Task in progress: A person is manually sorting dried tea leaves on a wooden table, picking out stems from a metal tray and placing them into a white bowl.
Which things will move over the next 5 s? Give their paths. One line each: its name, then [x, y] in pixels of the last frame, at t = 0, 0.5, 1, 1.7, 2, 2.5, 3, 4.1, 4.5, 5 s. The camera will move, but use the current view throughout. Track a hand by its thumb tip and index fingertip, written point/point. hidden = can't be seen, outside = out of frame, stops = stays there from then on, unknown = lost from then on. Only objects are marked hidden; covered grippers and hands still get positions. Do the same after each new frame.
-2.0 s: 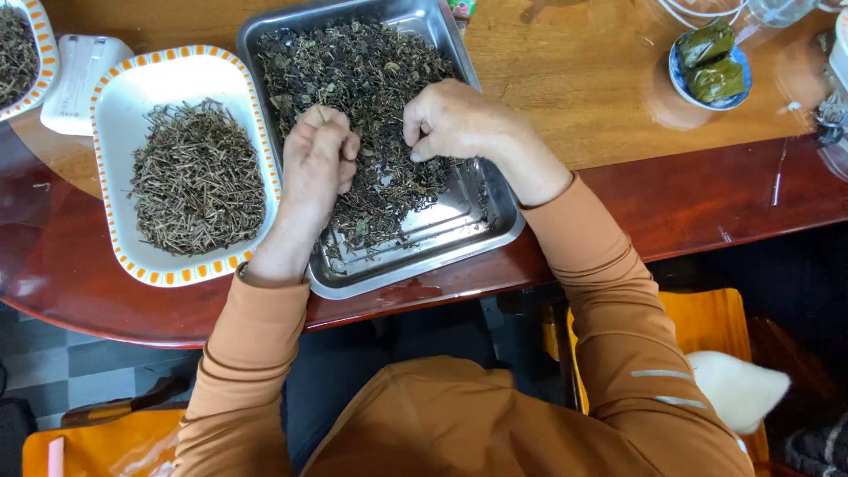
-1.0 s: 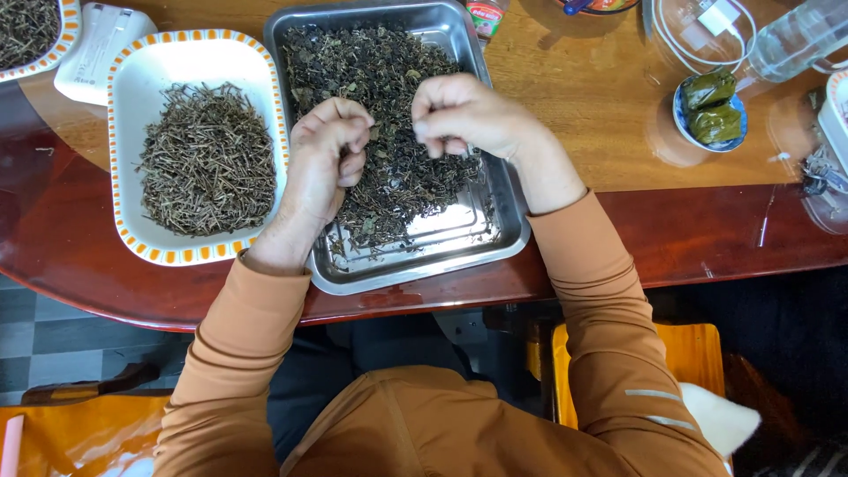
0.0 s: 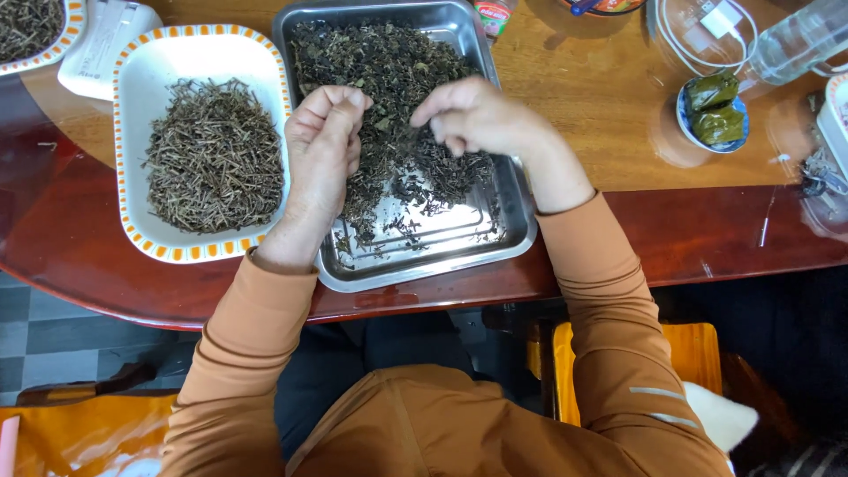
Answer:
small bunch of tea stems: hidden hidden hidden [376, 154] [372, 148] hidden hidden [357, 152] hidden hidden
left hand: [357, 93]/[363, 107] [381, 150]/[389, 144] [377, 160]/[386, 142] [416, 160]/[403, 143] [409, 144]/[408, 146] [406, 131]/[402, 152] [397, 126]/[394, 142] [383, 117]/[359, 124] [391, 139]/[396, 131] [401, 158]/[388, 153]
right hand: [438, 128]/[413, 127] [418, 146]/[411, 138] [402, 147]/[397, 144] [407, 118]/[419, 125] [404, 117]/[419, 131] [399, 121]/[418, 133] [414, 98]/[422, 120] [424, 150]/[427, 141] [431, 155]/[429, 136] [428, 150]/[445, 146]

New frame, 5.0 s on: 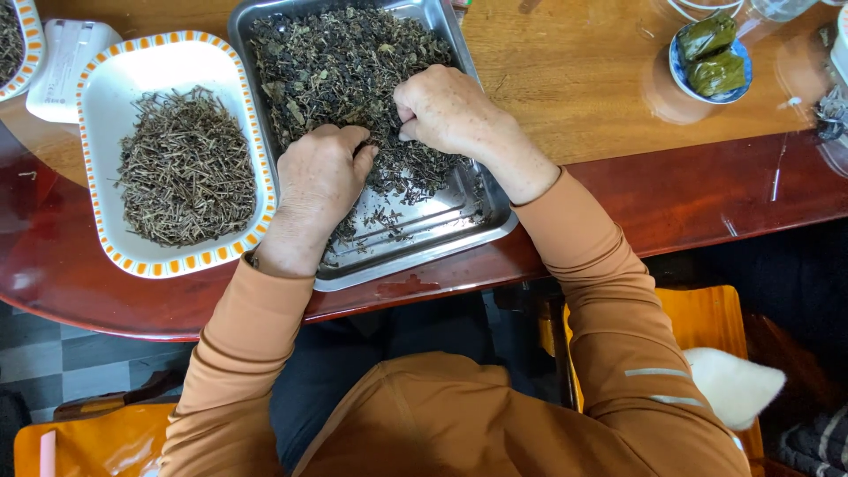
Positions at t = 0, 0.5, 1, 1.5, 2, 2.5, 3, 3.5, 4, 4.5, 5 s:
left hand: [373, 151]/[359, 146] [367, 154]/[364, 155] [364, 131]/[357, 136] [353, 120]/[356, 138] [352, 118]/[362, 137] [347, 118]/[347, 121] [289, 89]/[315, 119] [269, 89]/[302, 116] [236, 102]/[279, 129] [275, 94]/[312, 119] [350, 121]/[352, 101]
right hand: [401, 139]/[416, 132] [399, 110]/[410, 112] [384, 123]/[370, 120] [391, 111]/[391, 111] [384, 93]/[398, 106] [403, 76]/[410, 76] [385, 173]/[368, 159] [378, 135]/[372, 133] [314, 203]/[325, 189] [379, 100]/[371, 92] [413, 99]/[428, 111]

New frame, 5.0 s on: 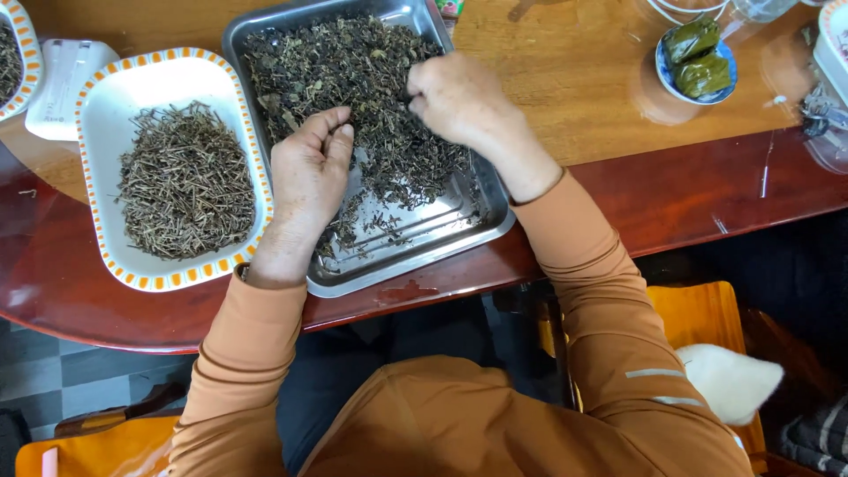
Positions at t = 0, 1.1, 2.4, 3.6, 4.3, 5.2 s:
left hand: [346, 129]/[348, 110] [321, 129]/[324, 109] [349, 133]/[353, 125] [384, 165]/[390, 140] [334, 130]/[341, 118] [352, 146]/[349, 138]
right hand: [408, 106]/[423, 117] [383, 141]/[374, 135] [392, 137]/[387, 137] [379, 78]/[389, 90] [365, 142]/[355, 136] [368, 115]/[367, 117]

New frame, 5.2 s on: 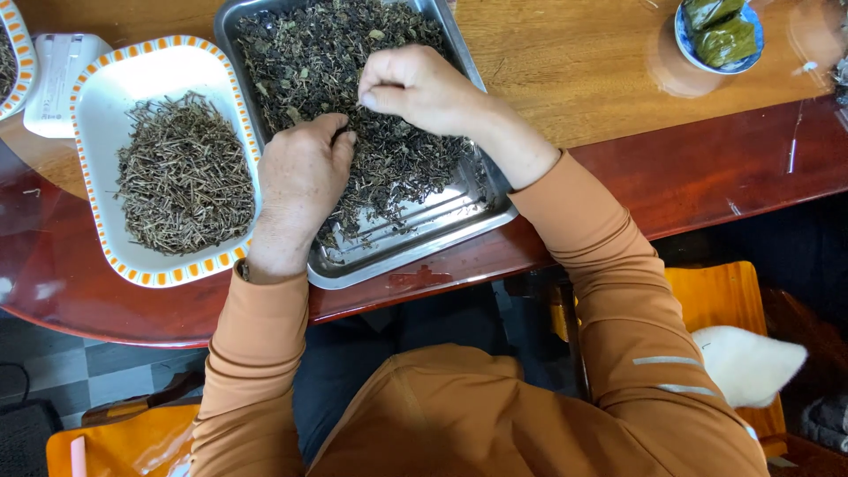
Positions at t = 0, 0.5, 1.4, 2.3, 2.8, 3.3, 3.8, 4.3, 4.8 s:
left hand: [350, 135]/[346, 127] [350, 116]/[351, 122] [336, 105]/[331, 97] [352, 126]/[356, 120] [390, 161]/[395, 142] [383, 161]/[386, 152] [362, 119]/[357, 128] [351, 112]/[346, 124] [299, 87]/[314, 113]
right hand: [363, 102]/[362, 104] [392, 71]/[390, 60] [363, 121]/[357, 121] [379, 131]/[385, 132] [376, 97]/[396, 111] [409, 97]/[398, 103] [444, 153]/[464, 141] [375, 144]/[370, 140] [364, 140]/[366, 144]

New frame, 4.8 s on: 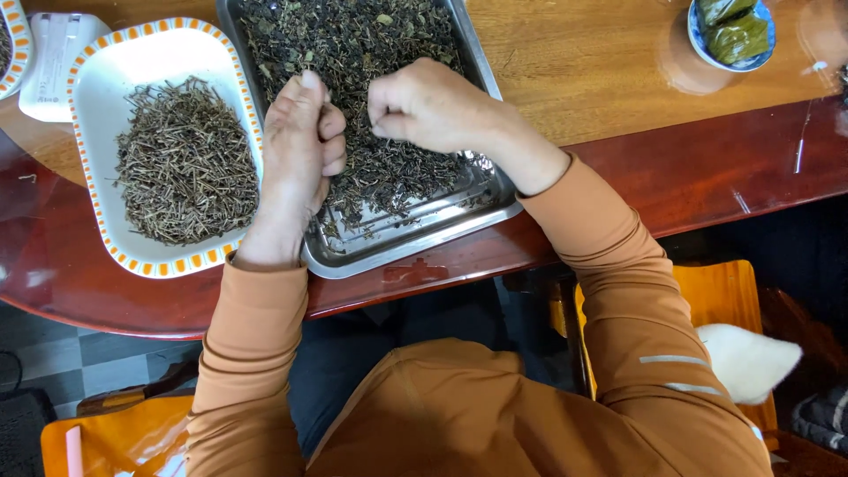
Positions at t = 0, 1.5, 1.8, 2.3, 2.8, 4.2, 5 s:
left hand: [310, 73]/[324, 100] [328, 82]/[349, 85] [360, 113]/[362, 106] [370, 139]/[373, 135] [361, 96]/[351, 105] [294, 76]/[315, 108] [388, 148]/[404, 129]
right hand: [374, 130]/[375, 133] [384, 121]/[377, 120] [393, 97]/[391, 95] [395, 98]/[397, 104] [400, 125]/[393, 119] [404, 136]/[396, 137] [398, 87]/[402, 83]

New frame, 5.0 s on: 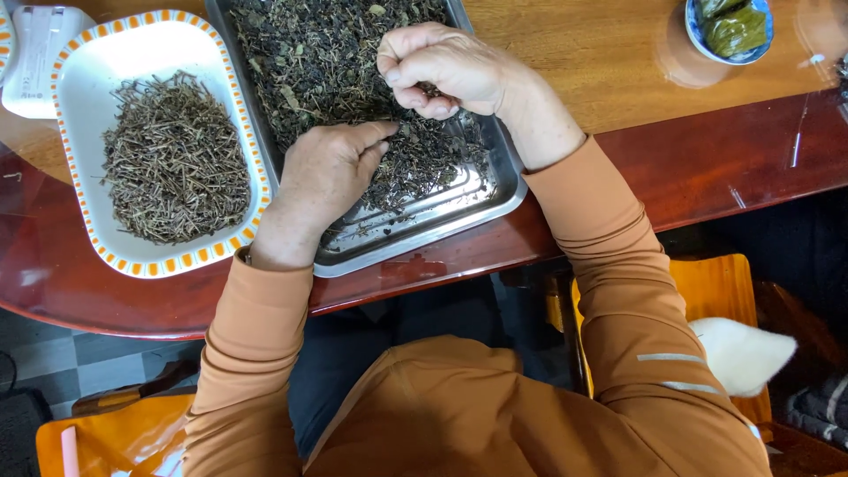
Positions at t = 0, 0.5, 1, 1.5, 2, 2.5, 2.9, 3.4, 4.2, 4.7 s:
small bunch of tea stems: hidden hidden hidden [309, 138] [319, 119] hidden hidden hidden hidden [304, 131]
left hand: [382, 144]/[398, 124] [370, 121]/[367, 124] [329, 85]/[328, 101] [287, 82]/[310, 104] [350, 100]/[351, 100] [345, 130]/[340, 100] [344, 117]/[352, 101] [338, 127]/[353, 112] [360, 107]/[362, 112] [302, 91]/[305, 99]
right hand: [392, 81]/[396, 78] [397, 80]/[389, 72] [385, 138]/[391, 137] [384, 141]/[393, 132] [385, 105]/[399, 109] [379, 116]/[371, 117] [385, 122]/[382, 125] [384, 132]/[379, 123] [438, 139]/[455, 141] [387, 109]/[386, 110]

